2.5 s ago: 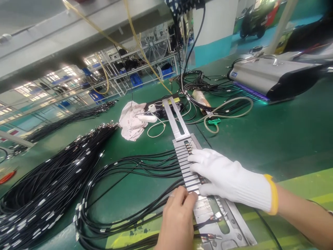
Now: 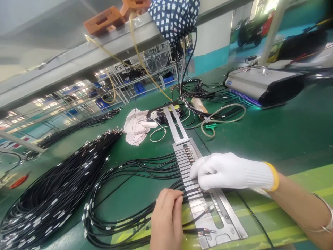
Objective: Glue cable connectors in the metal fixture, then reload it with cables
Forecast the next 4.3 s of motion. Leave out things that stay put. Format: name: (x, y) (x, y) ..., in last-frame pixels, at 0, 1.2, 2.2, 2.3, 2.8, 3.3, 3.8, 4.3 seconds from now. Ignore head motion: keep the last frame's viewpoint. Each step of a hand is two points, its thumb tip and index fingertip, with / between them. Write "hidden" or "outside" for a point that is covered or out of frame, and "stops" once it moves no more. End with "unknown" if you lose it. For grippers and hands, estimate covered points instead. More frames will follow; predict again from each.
black cable with metal connectors: (186, 194) (189, 192) (187, 187) (188, 187) (190, 192) (195, 200) (197, 199) (197, 199)
left hand: (178, 197)/(184, 199) (186, 193)/(188, 199) (183, 189)/(185, 193) (183, 190)/(186, 191) (184, 192)/(189, 195) (189, 200)/(192, 206) (191, 198)/(195, 205) (192, 199)/(196, 206)
right hand: (202, 183)/(213, 189) (198, 179)/(202, 185) (193, 173)/(194, 180) (196, 172)/(196, 178) (201, 184)/(205, 186) (196, 157)/(194, 160) (196, 159)/(197, 165) (197, 168)/(198, 173)

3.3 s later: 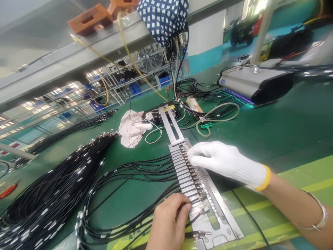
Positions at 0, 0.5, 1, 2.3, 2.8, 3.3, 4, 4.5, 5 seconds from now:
black cable with metal connectors: hidden hidden hidden hidden hidden hidden (188, 225) (190, 208) (187, 202)
left hand: (186, 203)/(189, 209) (188, 200)/(192, 207) (189, 201)/(193, 207) (189, 199)/(195, 206) unknown
right hand: (192, 159)/(190, 161) (192, 161)/(193, 167) (193, 169)/(194, 174) (198, 195)/(193, 181) (197, 199)/(188, 179) (198, 194)/(183, 173) (190, 166)/(188, 160) (192, 165)/(188, 164) (198, 181)/(206, 189)

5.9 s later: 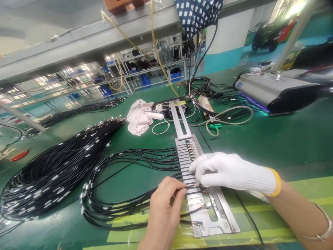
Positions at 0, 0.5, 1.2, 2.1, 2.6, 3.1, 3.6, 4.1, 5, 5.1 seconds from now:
black cable with metal connectors: (188, 186) (190, 189) (194, 196) (196, 197) (195, 195) (188, 197) hidden hidden hidden hidden
black cable with metal connectors: (190, 212) (190, 212) (190, 212) (190, 212) (190, 212) (189, 213) (188, 215) (185, 193) (193, 205) (193, 206)
left hand: (182, 188)/(186, 192) (183, 191)/(187, 196) (187, 194)/(194, 203) (187, 199)/(195, 204) (190, 196)/(197, 202) (185, 225)/(194, 211) (183, 215)/(189, 215) (181, 191)/(184, 199) (188, 199)/(188, 212) (188, 200)/(189, 212)
right hand: (203, 180)/(206, 187) (201, 168)/(200, 174) (200, 163)/(198, 167) (201, 179)/(197, 174) (198, 191)/(189, 172) (197, 188)/(184, 175) (192, 175)/(183, 164) (203, 179)/(206, 187) (200, 160)/(196, 165) (200, 163)/(196, 166)

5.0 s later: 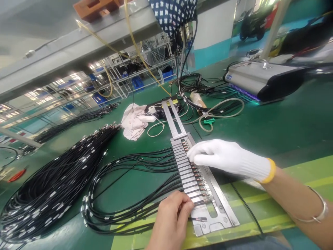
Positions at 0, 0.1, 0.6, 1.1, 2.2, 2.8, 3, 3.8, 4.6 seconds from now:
black cable with metal connectors: (192, 219) (192, 219) (192, 219) (192, 219) hidden (183, 217) (180, 208) (183, 202) (199, 209)
left hand: (188, 199)/(189, 212) (188, 200)/(191, 211) (187, 199)/(191, 210) (192, 201)/(194, 210) (197, 223)/(202, 207) (177, 219)/(185, 216) (175, 208)/(182, 210) (181, 201)/(187, 206) (190, 212)/(199, 213)
right hand: (194, 159)/(192, 164) (195, 162)/(192, 165) (194, 163)/(193, 169) (195, 166)/(195, 171) unknown

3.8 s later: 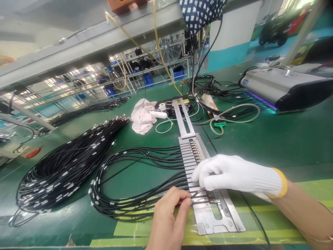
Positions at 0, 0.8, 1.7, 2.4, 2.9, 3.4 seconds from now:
black cable with metal connectors: (193, 197) (204, 207) (205, 207) (206, 208) (207, 208) (210, 208)
left hand: (186, 197)/(191, 203) (193, 209)/(202, 212) (190, 209)/(202, 210) (194, 208)/(205, 213) (196, 207)/(206, 214) (202, 215)/(208, 209)
right hand: (206, 186)/(209, 191) (204, 168)/(200, 171) (204, 168)/(200, 172) (204, 169)/(201, 174) (202, 171)/(201, 176) (202, 171)/(199, 175)

